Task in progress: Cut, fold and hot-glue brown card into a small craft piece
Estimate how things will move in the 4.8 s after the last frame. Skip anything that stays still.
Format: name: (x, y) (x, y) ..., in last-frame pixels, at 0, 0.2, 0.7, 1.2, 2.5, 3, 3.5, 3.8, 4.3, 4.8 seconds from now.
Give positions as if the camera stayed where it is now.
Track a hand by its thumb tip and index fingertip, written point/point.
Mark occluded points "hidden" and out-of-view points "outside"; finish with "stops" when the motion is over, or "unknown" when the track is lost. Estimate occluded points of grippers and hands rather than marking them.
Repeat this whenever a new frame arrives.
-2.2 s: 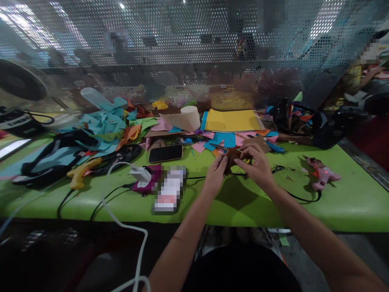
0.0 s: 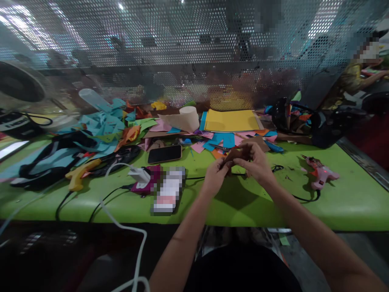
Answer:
small brown card piece: (236, 155) (234, 155) (230, 156) (222, 154) (218, 153) (218, 154) (218, 153) (219, 153) (221, 154) (226, 157)
scissors with yellow and red handles: (238, 169) (238, 169) (238, 169) (238, 169) (245, 168) (242, 169) (241, 169) (243, 169) (248, 170) (254, 171)
left hand: (232, 162)/(230, 169) (233, 162)/(231, 168) (230, 160)/(228, 161) (223, 156)/(221, 156) (218, 155)/(219, 157) (219, 155)/(220, 157) (219, 155)/(221, 157) (219, 155)/(221, 157) (221, 155)/(222, 157) (225, 159)/(225, 160)
right hand: (235, 159)/(239, 151) (233, 159)/(238, 157) (237, 156)/(241, 154) (247, 156)/(241, 154) (242, 179)/(240, 168) (241, 180)/(238, 170) (241, 181)/(238, 171) (241, 180)/(239, 171) (245, 180)/(242, 171) (251, 182)/(249, 172)

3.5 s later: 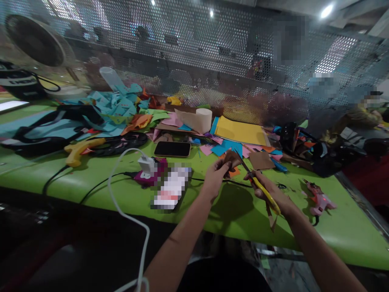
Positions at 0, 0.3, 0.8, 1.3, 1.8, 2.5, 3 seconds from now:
small brown card piece: (232, 160) (232, 160) (234, 161) (237, 166) (241, 171) (242, 176) (242, 181)
scissors with yellow and red handles: (255, 180) (255, 180) (259, 182) (264, 185) (266, 188) (269, 188) (270, 189)
left hand: (233, 162)/(232, 164) (233, 162)/(232, 164) (236, 163)/(233, 164) (237, 167)/(236, 168) (242, 173)/(240, 173) (242, 179)/(241, 179) (243, 185)/(241, 184)
right hand: (254, 191)/(246, 181) (252, 191)/(247, 182) (253, 192)/(250, 182) (258, 195)/(256, 185) (259, 197)/(258, 186) (265, 200)/(262, 182) (265, 200)/(262, 185)

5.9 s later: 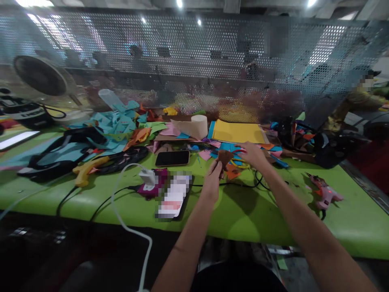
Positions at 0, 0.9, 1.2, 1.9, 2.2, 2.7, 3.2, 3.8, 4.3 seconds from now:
small brown card piece: (224, 160) (237, 167) (237, 168) (238, 171) (239, 169) (238, 168) (238, 164) stops
left hand: (224, 161)/(224, 159) (234, 167)/(237, 173) (236, 168)/(239, 175) (239, 169)/(240, 174) (240, 169)/(239, 176) (237, 166)/(236, 176) (240, 171)/(238, 163) (239, 170)/(236, 167) (232, 163)/(232, 170)
right hand: (239, 154)/(234, 148) (243, 161)/(244, 161) (244, 161)/(245, 161) (240, 166)/(241, 169) (238, 167)/(239, 169) (238, 168)/(237, 167) (242, 162)/(241, 163) (241, 165)/(241, 161) (244, 162)/(243, 160)

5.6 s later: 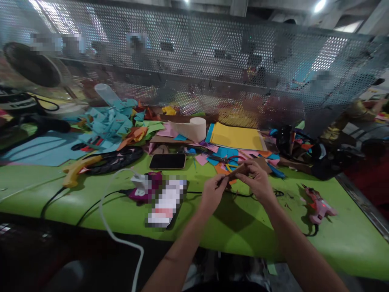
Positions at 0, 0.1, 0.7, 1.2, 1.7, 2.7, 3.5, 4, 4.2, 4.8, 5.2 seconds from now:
small brown card piece: (234, 173) (235, 173) (233, 172) (232, 176) (229, 173) (233, 179) (231, 192) (239, 208) (241, 209) (241, 210) (241, 216)
left hand: (228, 178)/(230, 183) (229, 178)/(232, 182) (227, 175)/(230, 181) (227, 175)/(231, 186) (226, 173)/(227, 182) (233, 184)/(231, 182) (237, 198)/(231, 194) (237, 227)/(243, 218) (235, 230)/(240, 218) (239, 245)/(240, 218) (238, 243)/(241, 217)
right hand: (236, 174)/(237, 173) (236, 174)/(237, 173) (237, 175)/(239, 175) (237, 176)/(239, 177) (238, 177)/(237, 176) (237, 179)/(236, 172) (241, 200)/(241, 197) (246, 214)/(244, 207) (248, 211)/(247, 203) (244, 201)/(239, 198) (265, 213)/(263, 216)

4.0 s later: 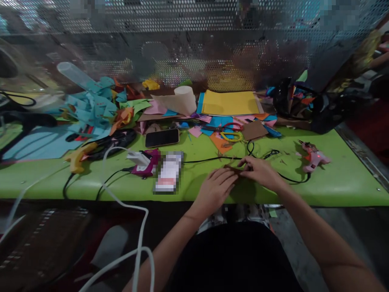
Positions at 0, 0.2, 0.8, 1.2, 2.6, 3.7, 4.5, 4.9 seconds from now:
small brown card piece: (234, 170) (237, 171) (236, 171) (237, 178) stops
pink hot glue gun: (314, 157) (314, 157) (314, 157) (314, 157) (313, 157) (290, 152) (244, 170) (244, 170)
left hand: (232, 184)/(237, 177) (232, 187)/(236, 178) (236, 198)/(236, 178) (234, 197)/(237, 177) (232, 191)/(237, 176) (235, 198)/(236, 179) (236, 203)/(237, 183) (236, 202)/(236, 183)
right hand: (241, 173)/(239, 168) (243, 171)/(242, 165) (239, 163)/(234, 162) (257, 170)/(256, 173) (315, 156)/(320, 168) (290, 158)/(282, 156) (245, 178)/(244, 176) (245, 178)/(247, 180)

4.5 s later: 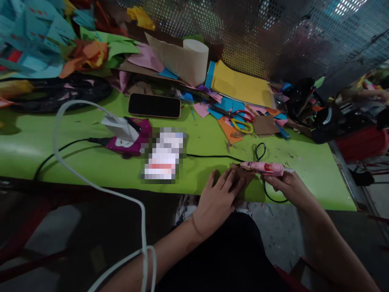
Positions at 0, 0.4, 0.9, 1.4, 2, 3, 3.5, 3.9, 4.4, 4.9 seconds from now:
pink hot glue gun: (266, 169) (264, 168) (262, 169) (260, 168) (267, 170) (267, 171) (269, 172) (272, 173) (276, 175) (276, 174)
right hand: (262, 177)/(256, 173) (259, 177)/(258, 178) (259, 176)/(254, 170) (257, 176)/(249, 167) (264, 176)/(257, 170) (263, 178)/(254, 168) (265, 178)/(257, 172) (268, 179)/(260, 172) (272, 181)/(266, 175) (271, 181)/(264, 174)

